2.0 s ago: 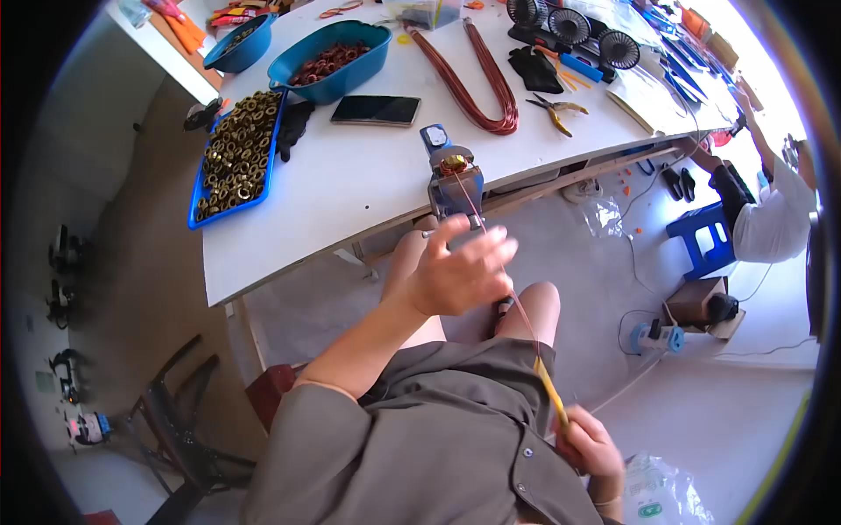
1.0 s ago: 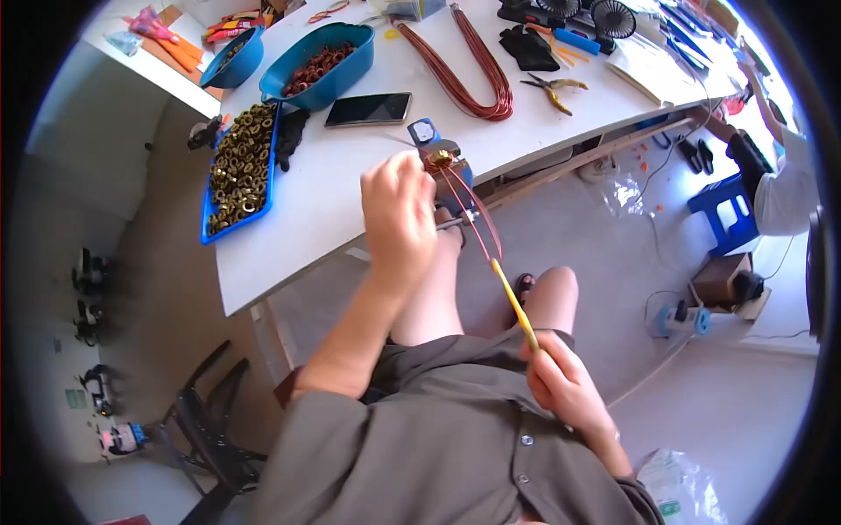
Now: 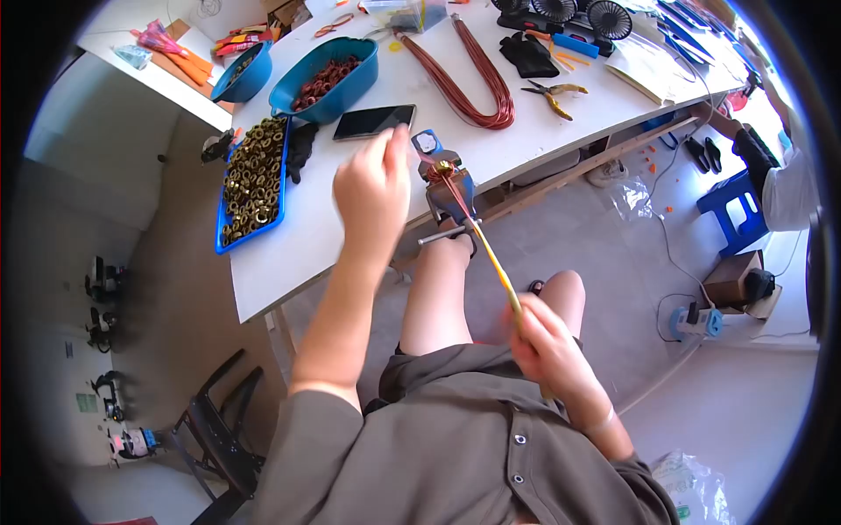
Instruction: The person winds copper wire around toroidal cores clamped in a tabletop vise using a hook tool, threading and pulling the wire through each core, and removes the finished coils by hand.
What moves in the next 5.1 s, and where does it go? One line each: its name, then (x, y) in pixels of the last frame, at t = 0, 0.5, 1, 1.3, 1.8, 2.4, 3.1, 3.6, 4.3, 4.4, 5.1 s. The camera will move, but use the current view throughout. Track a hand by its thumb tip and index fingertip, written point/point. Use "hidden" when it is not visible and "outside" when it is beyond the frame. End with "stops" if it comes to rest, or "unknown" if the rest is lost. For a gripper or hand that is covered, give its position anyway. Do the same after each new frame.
yellow hook tool: (513, 299) (505, 294) (483, 255) (533, 349) (575, 293) (448, 257) (591, 255) (523, 210) (531, 197) (522, 194) (479, 242)
wire-wound toroidal core: (443, 169) (443, 169) (443, 169) (443, 169) (451, 165) (460, 161) (343, 153) (434, 169) stops
copper wire strand: (453, 194) (430, 146) (443, 99) (482, 235) (487, 248) (450, 219) (498, 230) (538, 240) (563, 233) stops
metal vise handle: (444, 235) (444, 235) (444, 235) (444, 235) (444, 235) (460, 221) (496, 225) (486, 220) (484, 215) (481, 216) (446, 238)
left hand: (404, 136)/(405, 159) (422, 63)/(421, 77) (449, 89)/(446, 110) (410, 139)/(382, 112) (451, 168)/(454, 149) (451, 164)/(465, 147) (325, 153)/(330, 149) (434, 171)/(433, 175) (442, 180)/(438, 188) (441, 177)/(437, 187) (404, 182)/(414, 180)
right hand: (520, 311)/(505, 321) (516, 320)/(500, 327) (490, 259)/(475, 271) (542, 370)/(526, 374) (546, 302)/(548, 297) (450, 211)/(439, 213) (567, 250)/(569, 245) (494, 207)/(493, 211) (497, 192)/(503, 201) (492, 189)/(500, 194) (451, 273)/(452, 269)

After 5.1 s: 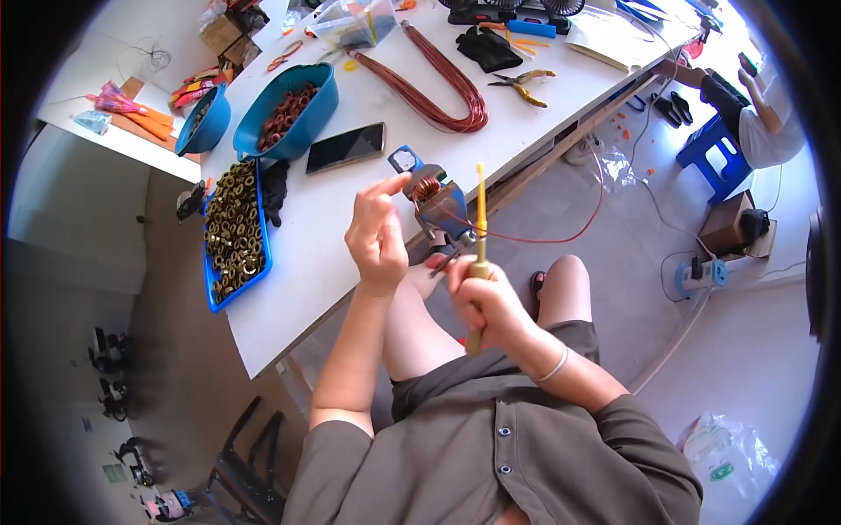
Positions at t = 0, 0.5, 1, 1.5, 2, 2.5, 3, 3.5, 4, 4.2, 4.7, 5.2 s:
yellow hook tool: (481, 256) (482, 256) (558, 310) (565, 327) (555, 314) (501, 295) (467, 245) (470, 246) (575, 388) (567, 399) (586, 366) (614, 335)
copper wire strand: (559, 240) (559, 240) (559, 240) (578, 246) (372, 64) (403, 85) (403, 90) (403, 89) (532, 298) (532, 298) (490, 254) (467, 196)
metal vise handle: (447, 260) (454, 252) (478, 236) stops
left hand: (391, 208)/(400, 204) (395, 244)/(414, 253) (433, 224)/(449, 215) (535, 253)/(525, 250) (361, 80)/(370, 98) (399, 99)/(404, 106) (402, 99)/(409, 103) (407, 83)/(406, 89) (497, 266)/(493, 264) (509, 270)/(504, 273) (506, 293)/(501, 290) (545, 243)/(540, 248)
right hand: (459, 294)/(459, 290) (459, 297)/(457, 290) (550, 331)/(548, 328) (551, 344)/(547, 342) (551, 335)/(546, 324) (498, 314)/(494, 307) (476, 248)/(461, 262) (481, 256)/(469, 267) (585, 403)/(572, 410) (579, 412)/(566, 419) (597, 376)/(586, 386) (619, 349)/(605, 352)

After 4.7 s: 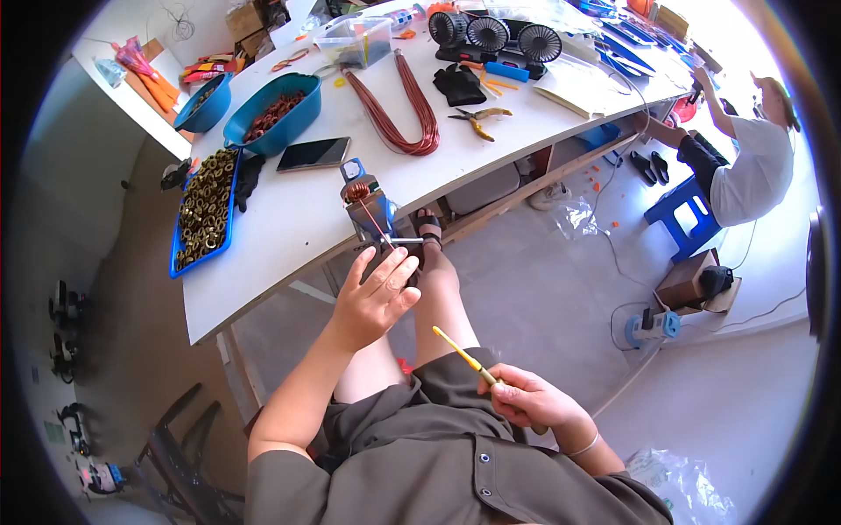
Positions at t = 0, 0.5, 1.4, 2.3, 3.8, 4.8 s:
yellow hook tool: (484, 373) (515, 347) (390, 273) (365, 222) (385, 264) (451, 293)
copper wire strand: (388, 244) (377, 195) (361, 118) (347, 114) (361, 117) (352, 227)
left hand: (413, 292)/(409, 288) (440, 243)/(433, 246) (366, 132)/(360, 130) (362, 131)/(356, 138) (360, 120)/(354, 135) (353, 200)/(355, 186)
right hand: (494, 384)/(483, 393) (519, 361)/(505, 363) (402, 277)/(384, 289) (376, 217)/(360, 232) (398, 258)/(381, 272) (428, 299)/(435, 307)

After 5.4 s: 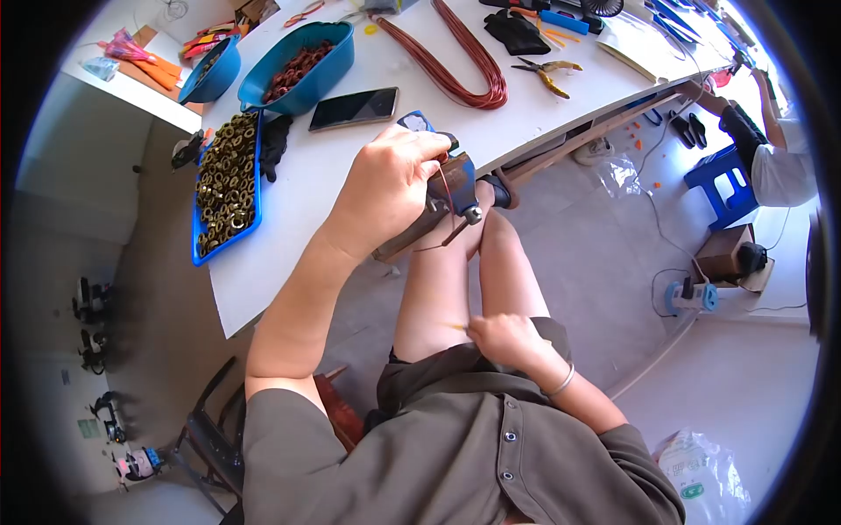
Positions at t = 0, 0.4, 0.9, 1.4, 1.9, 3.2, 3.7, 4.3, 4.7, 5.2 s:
yellow hook tool: (484, 332) (540, 285) (491, 346) (554, 250) (554, 257) (535, 241) (563, 258) (551, 276) (565, 281) (563, 289)
wire-wound toroidal core: (438, 156) (425, 230) (466, 275) (482, 294) (487, 293) (487, 301) (508, 343) (502, 338) (494, 264) (507, 281)
copper wire strand: (451, 210) (445, 308) (489, 330) (553, 258) (554, 263) (544, 262) (544, 275) (431, 303) (373, 290) (393, 310)
left hand: (425, 160)/(444, 142) (418, 238)/(409, 179) (464, 282)/(474, 264) (481, 301)/(483, 266) (490, 309)/(495, 254) (494, 307)/(481, 230) (510, 355)/(503, 273) (494, 341)/(500, 327) (479, 268)/(481, 257) (494, 296)/(488, 255)
right hand: (469, 328)/(481, 325) (520, 276)/(520, 263) (470, 299)/(482, 295) (509, 263)/(520, 272) (505, 270)/(514, 275) (497, 264)/(508, 266) (528, 273)/(530, 289) (523, 285)/(513, 284) (526, 287)/(526, 265) (526, 280)/(525, 268)

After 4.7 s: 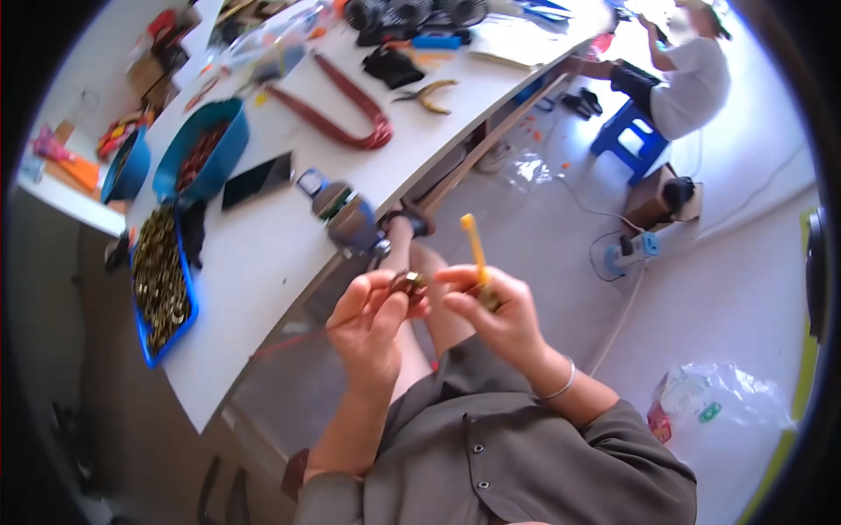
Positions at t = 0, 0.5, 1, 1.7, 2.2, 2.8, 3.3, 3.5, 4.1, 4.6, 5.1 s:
yellow hook tool: (484, 280) (483, 287) (452, 268) (394, 235) (393, 287) (394, 285) (479, 283) (417, 325) (425, 430) (429, 440) (442, 444)
wire-wound toroidal core: (409, 286) (427, 298) (312, 222) (330, 206) stops
copper wire strand: (302, 340) (326, 354) (225, 320) (258, 260) (266, 252) (269, 241) stops
left hand: (395, 294)/(394, 284) (419, 316)/(399, 279) (310, 250)/(252, 217) (328, 218)/(318, 211) (330, 215)/(322, 210) (337, 267)/(340, 275) (413, 166)/(429, 147) (423, 168)/(435, 150) (567, 361)/(572, 346) (590, 385)/(592, 351) (589, 398)/(589, 367)
right hand: (448, 297)/(441, 278) (444, 291)/(441, 280) (431, 260)/(411, 270) (368, 253)/(368, 203) (381, 304)/(372, 310) (373, 314)/(363, 310) (454, 306)/(445, 308) (414, 352)/(399, 363) (353, 501)/(325, 487) (360, 492)/(358, 483) (368, 493)/(370, 486)

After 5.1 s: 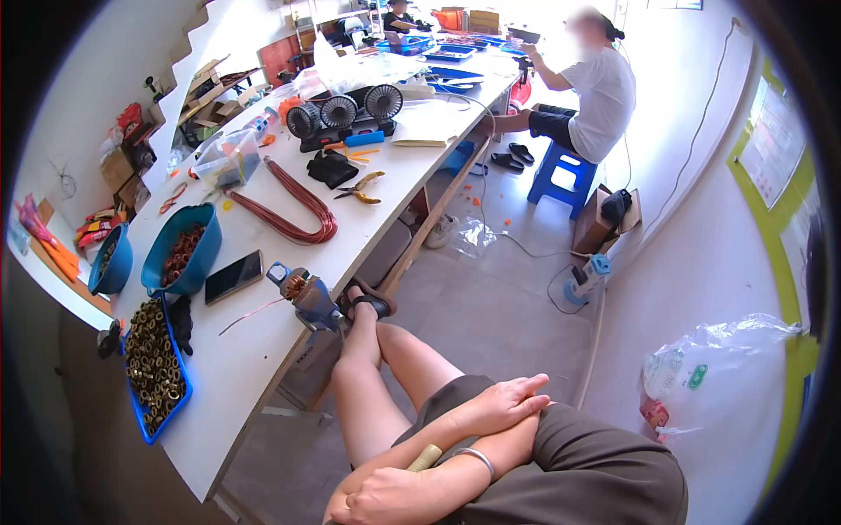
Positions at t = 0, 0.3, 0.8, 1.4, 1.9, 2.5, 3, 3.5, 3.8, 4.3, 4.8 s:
yellow hook tool: (418, 466) (421, 464) (421, 464) (426, 463) (425, 461) (430, 455) (419, 407) (405, 459) (405, 468) (412, 463) (404, 468)
left hand: (546, 399)/(544, 376) (544, 390)/(540, 368) (541, 397)/(545, 375) (540, 394)/(541, 373) (540, 395)/(546, 370) (533, 405)/(536, 383) (354, 378)/(361, 390) (272, 348)/(298, 369) (251, 350)/(276, 371) (248, 353)/(250, 352) (256, 346)/(259, 351)
right hand: (360, 519)/(360, 512) (362, 520)/(361, 513) (365, 520)/(364, 512) (372, 516)/(368, 509) (373, 516)/(370, 510) (374, 517)/(372, 508) (410, 416)/(405, 417) (398, 471)/(377, 462) (402, 483)/(382, 474) (404, 479)/(384, 478) (397, 476)/(375, 472)

